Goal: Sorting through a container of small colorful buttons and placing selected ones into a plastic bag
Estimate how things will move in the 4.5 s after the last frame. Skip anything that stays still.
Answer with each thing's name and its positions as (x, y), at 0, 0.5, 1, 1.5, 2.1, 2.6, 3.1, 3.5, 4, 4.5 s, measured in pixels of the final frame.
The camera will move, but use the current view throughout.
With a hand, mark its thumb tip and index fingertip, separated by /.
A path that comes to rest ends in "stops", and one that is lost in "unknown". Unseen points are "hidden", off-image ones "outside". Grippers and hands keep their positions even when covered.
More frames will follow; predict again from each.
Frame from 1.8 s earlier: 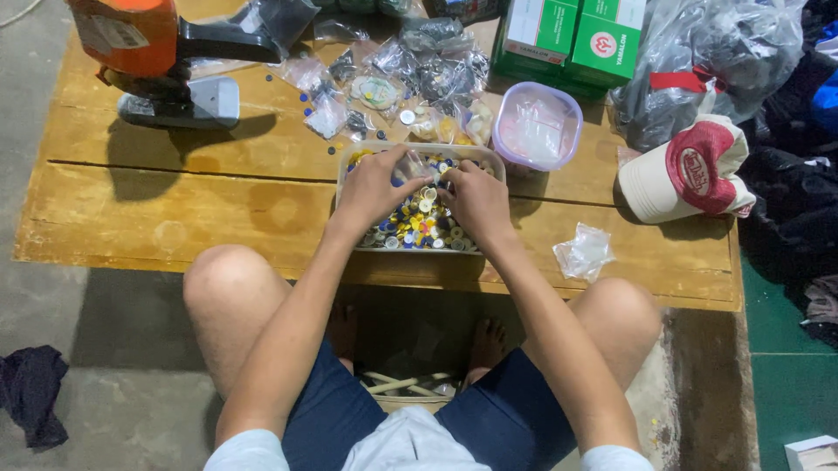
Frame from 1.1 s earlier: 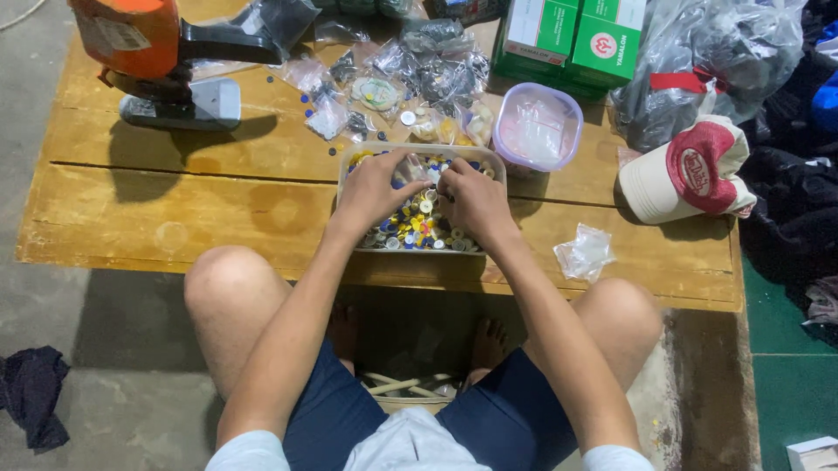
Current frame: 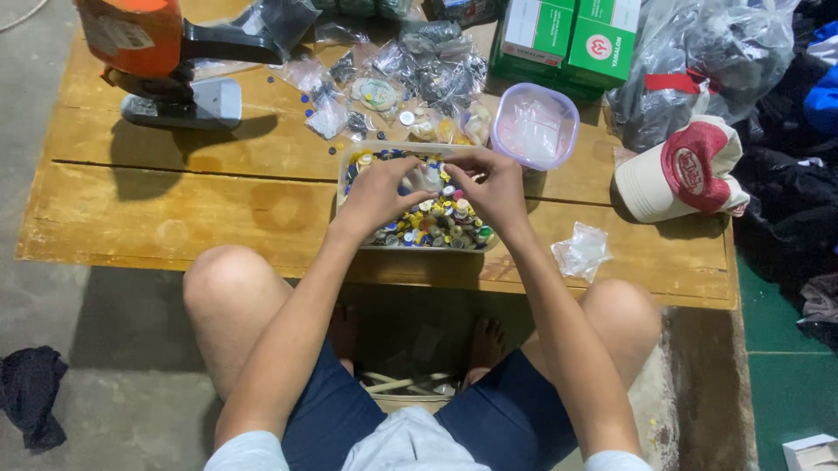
left hand: (433, 197)/(427, 171) (428, 191)/(413, 173) (427, 194)/(409, 177) (432, 193)/(414, 177) (431, 190)/(413, 175) (432, 193)/(412, 176) (432, 192)/(412, 177) (432, 189)/(413, 172) (434, 193)/(415, 175) (433, 197)/(424, 171)
right hand: (441, 168)/(441, 157) (456, 170)/(455, 166) (453, 192)/(455, 179) (452, 185)/(454, 175) (447, 185)/(448, 173) (447, 179)/(448, 176) (446, 175)/(443, 169) (445, 189)/(442, 175) (447, 190)/(446, 184) (437, 177)/(435, 167)

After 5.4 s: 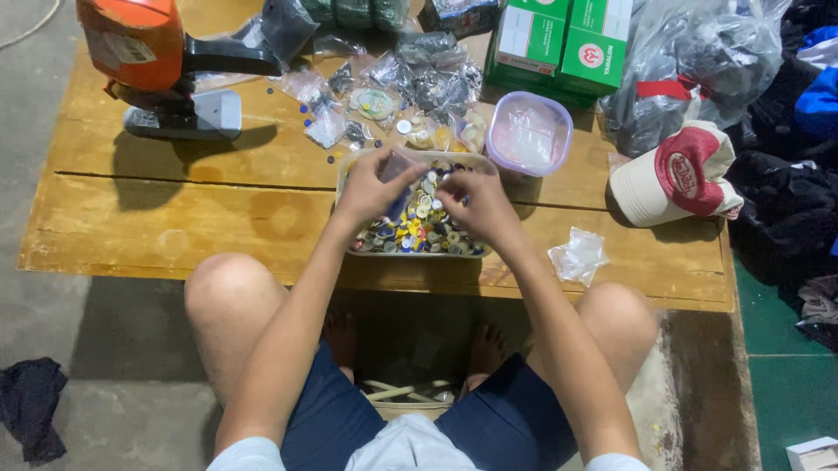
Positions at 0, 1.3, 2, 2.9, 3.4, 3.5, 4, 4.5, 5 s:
small clear plastic bag: (398, 173) (395, 191) (401, 196) (392, 172) (394, 170) (403, 172) (414, 181) (414, 174) (419, 180)
blue button: hidden hidden hidden (421, 176) (429, 167) (435, 161) (431, 172) hidden hidden
left hand: (429, 170)/(417, 169) (399, 214)/(396, 180) (400, 212)/(402, 197) (423, 180)/(416, 171) (426, 161)/(422, 160) (404, 150)/(419, 180) (423, 162)/(432, 180) (432, 181)/(431, 172) (439, 203)/(435, 154)
right hand: (437, 199)/(436, 194) (430, 205)/(425, 199) (429, 207)/(422, 200) (421, 188)/(421, 175) (427, 175)/(429, 165) (434, 170)/(436, 161) (432, 178)/(431, 166) (440, 164)/(441, 168) (430, 171)/(433, 173)

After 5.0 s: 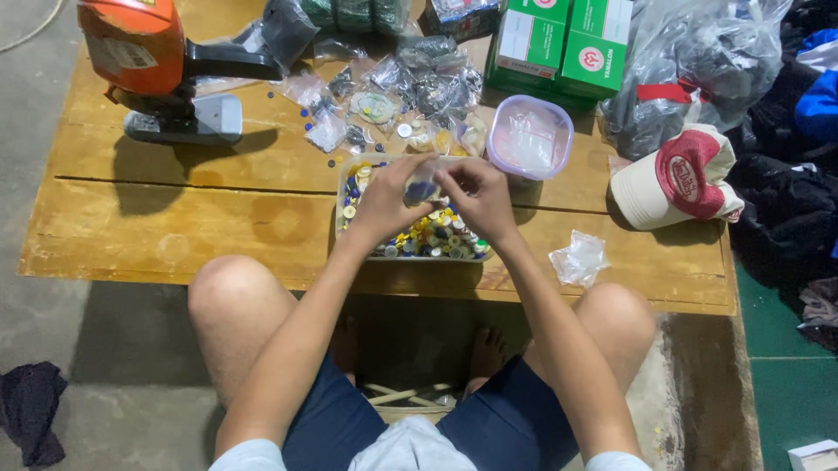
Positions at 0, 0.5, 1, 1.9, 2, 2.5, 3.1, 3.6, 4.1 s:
small clear plastic bag: (422, 184) (408, 170) (411, 177) (411, 186) (410, 183) (409, 180) (409, 178) (410, 180) (415, 184)
left hand: (441, 208)/(437, 158) (437, 185)/(414, 152) (433, 195)/(415, 158) (429, 203)/(431, 182) (429, 196)/(431, 179) (425, 191)/(428, 176) (429, 192)/(428, 175) (428, 194)/(429, 169) (429, 200)/(421, 167)
right hand: (432, 175)/(435, 178) (456, 213)/(449, 210) (451, 213)/(445, 206) (431, 193)/(431, 186) (427, 194)/(430, 184) (431, 197)/(433, 180) (436, 190)/(433, 176) (438, 188)/(437, 176) (448, 178)/(445, 167)

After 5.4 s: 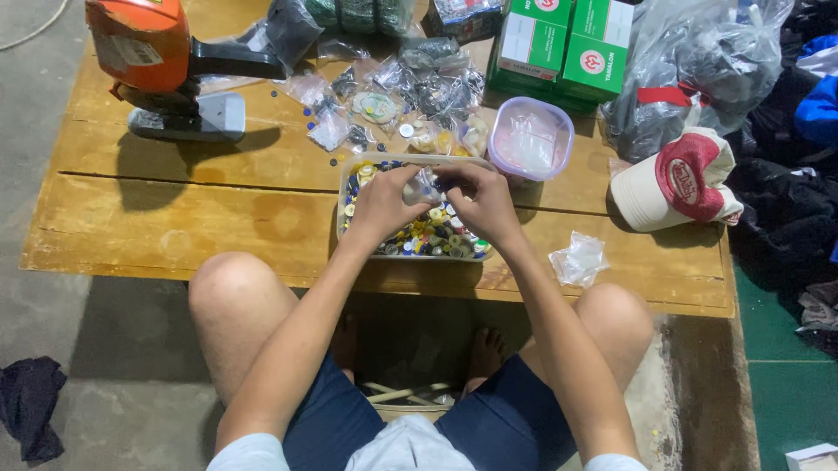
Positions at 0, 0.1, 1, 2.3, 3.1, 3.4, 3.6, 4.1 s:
small clear plastic bag: (422, 188) (422, 188) (424, 188) (412, 169) (400, 173) (405, 178) (415, 188) (432, 206)
left hand: (429, 207)/(423, 175) (429, 207)/(424, 175) (435, 203)/(437, 184) (431, 173)/(417, 163) (422, 173)/(418, 168) (430, 183)/(421, 175) (436, 205)/(424, 190) (438, 236)/(437, 199)
right hand: (449, 188)/(432, 170) (451, 188)/(432, 163) (439, 188)/(445, 174) (452, 194)/(448, 186) (441, 200)/(442, 191) (445, 199)/(444, 195) (448, 195)/(449, 193) (457, 227)/(452, 223)

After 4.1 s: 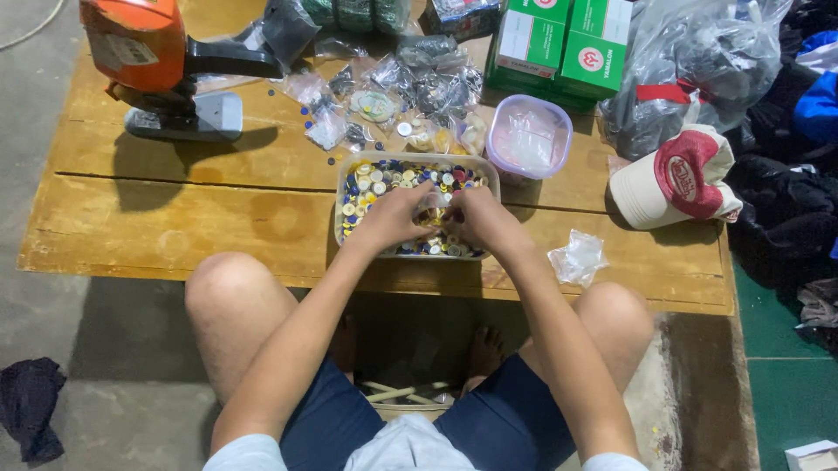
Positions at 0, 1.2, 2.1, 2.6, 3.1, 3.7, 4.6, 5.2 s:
small clear plastic bag: (431, 205) (399, 194) (409, 184) (415, 189) (417, 189) (416, 201) (406, 170) (393, 173)
left hand: (437, 235)/(435, 198) (400, 217)/(398, 189) (430, 191)/(429, 182) (441, 191)/(436, 190) (445, 190)/(438, 185) (431, 177)/(434, 201) (424, 186)/(416, 175) (408, 183)/(400, 179)
right hand: (455, 227)/(451, 222) (440, 208)/(438, 207) (432, 189)/(430, 179) (436, 185)/(433, 174) (447, 191)/(429, 178) (429, 190)/(427, 177) (449, 197)/(453, 192) (455, 191)/(452, 175)

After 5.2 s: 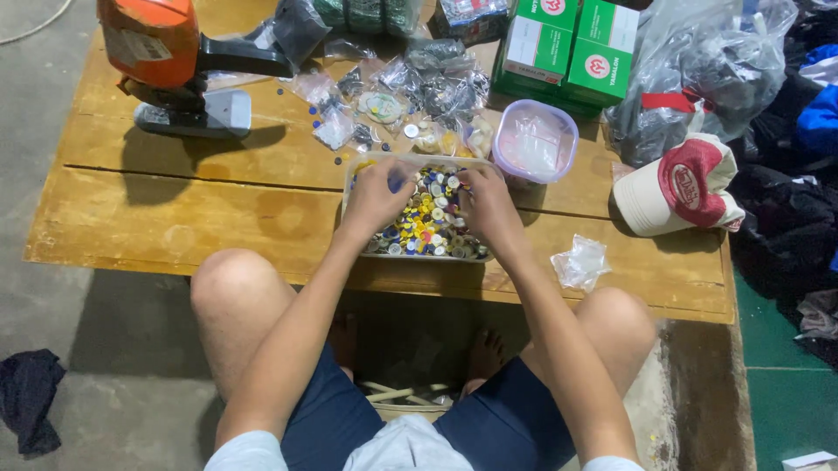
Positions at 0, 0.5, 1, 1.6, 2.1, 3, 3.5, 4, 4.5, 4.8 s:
small clear plastic bag: (401, 174) (405, 181) (427, 194) (423, 196) (421, 193) (416, 186) (416, 197) (414, 184) stops
left hand: (415, 184)/(407, 179) (417, 186)/(415, 179) (427, 202)/(432, 191) (423, 200)/(425, 199) (421, 201)/(424, 197) (419, 199)/(415, 194) (415, 205)/(417, 192) (414, 195)/(420, 178) (420, 195)/(421, 184) (421, 196)/(420, 185)
right hand: (461, 193)/(459, 177) (443, 194)/(437, 178) (449, 200)/(447, 193) (445, 214)/(445, 209) (441, 215)/(437, 201) (440, 211)/(434, 203) (435, 209)/(434, 202) (440, 195)/(438, 178) (433, 197)/(432, 185) (432, 194)/(429, 185)

